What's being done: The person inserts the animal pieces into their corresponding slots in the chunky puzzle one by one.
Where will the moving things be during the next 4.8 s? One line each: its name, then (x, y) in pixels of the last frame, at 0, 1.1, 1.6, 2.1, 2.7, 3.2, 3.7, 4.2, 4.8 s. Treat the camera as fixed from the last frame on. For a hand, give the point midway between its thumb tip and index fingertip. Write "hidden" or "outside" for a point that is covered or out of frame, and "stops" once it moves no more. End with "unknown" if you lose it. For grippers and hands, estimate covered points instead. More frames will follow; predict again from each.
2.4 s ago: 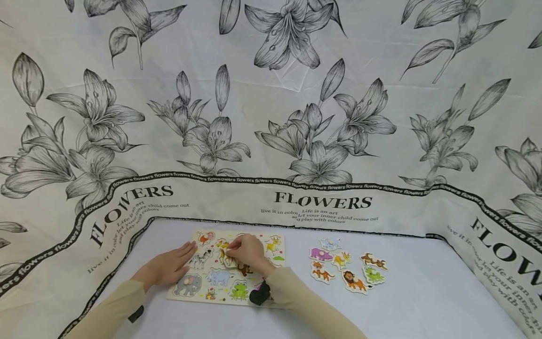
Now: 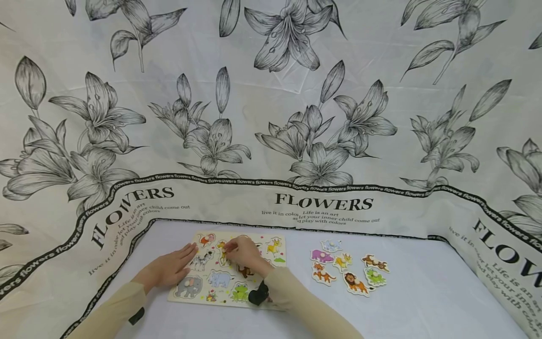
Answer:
right hand: (234, 251) (262, 255) (285, 256) (305, 257) (327, 251) (336, 245) stops

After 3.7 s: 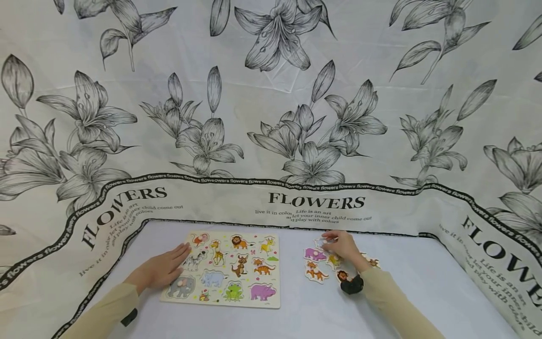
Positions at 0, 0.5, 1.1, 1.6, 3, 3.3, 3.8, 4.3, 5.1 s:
light blue rhino puzzle piece: (323, 243) (323, 242) (323, 241) (322, 243) (298, 254) (290, 258) (277, 261) (261, 262) (237, 270)
right hand: (330, 241) (331, 242) (332, 242) (331, 241) (307, 251) (299, 255) (286, 258) (269, 260) (247, 266)

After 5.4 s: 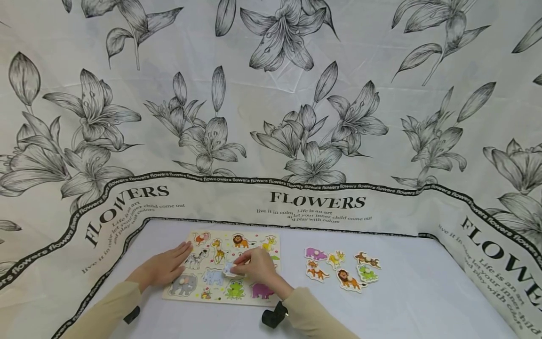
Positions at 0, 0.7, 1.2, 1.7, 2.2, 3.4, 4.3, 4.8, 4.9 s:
light blue rhino puzzle piece: (231, 271) (217, 276) stops
right hand: (242, 267) (227, 272) (223, 274) (221, 274) (223, 275) (250, 271) (304, 267) (321, 268) (322, 268)

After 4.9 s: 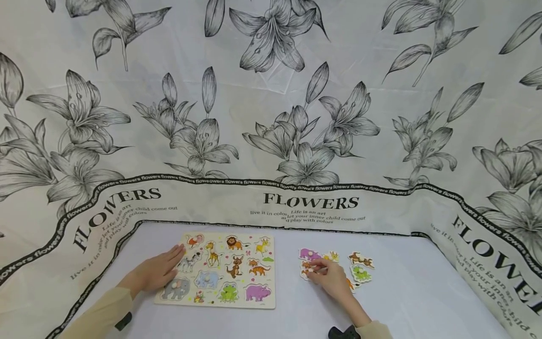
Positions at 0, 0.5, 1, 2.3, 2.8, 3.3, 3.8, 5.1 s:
orange tiger puzzle piece: (310, 271) (310, 270) (310, 271) (286, 269) (268, 268) (258, 268) stops
right hand: (316, 268) (317, 270) (317, 269) (292, 267) (275, 265) (265, 264) stops

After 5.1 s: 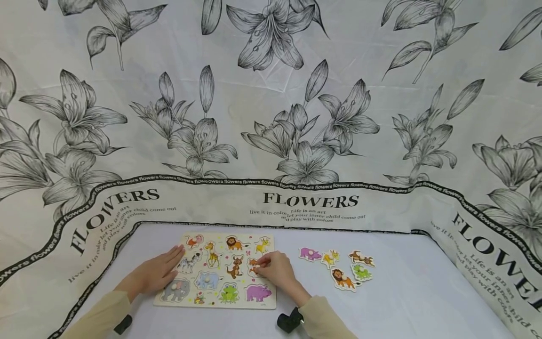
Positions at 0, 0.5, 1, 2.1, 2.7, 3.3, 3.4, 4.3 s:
right hand: (265, 266) (265, 267) (269, 267) (312, 261) (319, 253) stops

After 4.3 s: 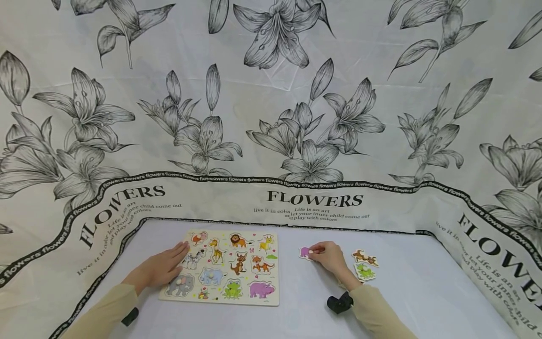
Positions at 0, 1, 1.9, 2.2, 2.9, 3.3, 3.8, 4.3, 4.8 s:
purple hippo puzzle piece: (310, 253) (305, 254) (290, 264) (286, 266) (277, 277) (270, 282) (262, 286) stops
right hand: (318, 251) (314, 252) (298, 262) (295, 264) (287, 275) (280, 280) (272, 283) (269, 286) (269, 286)

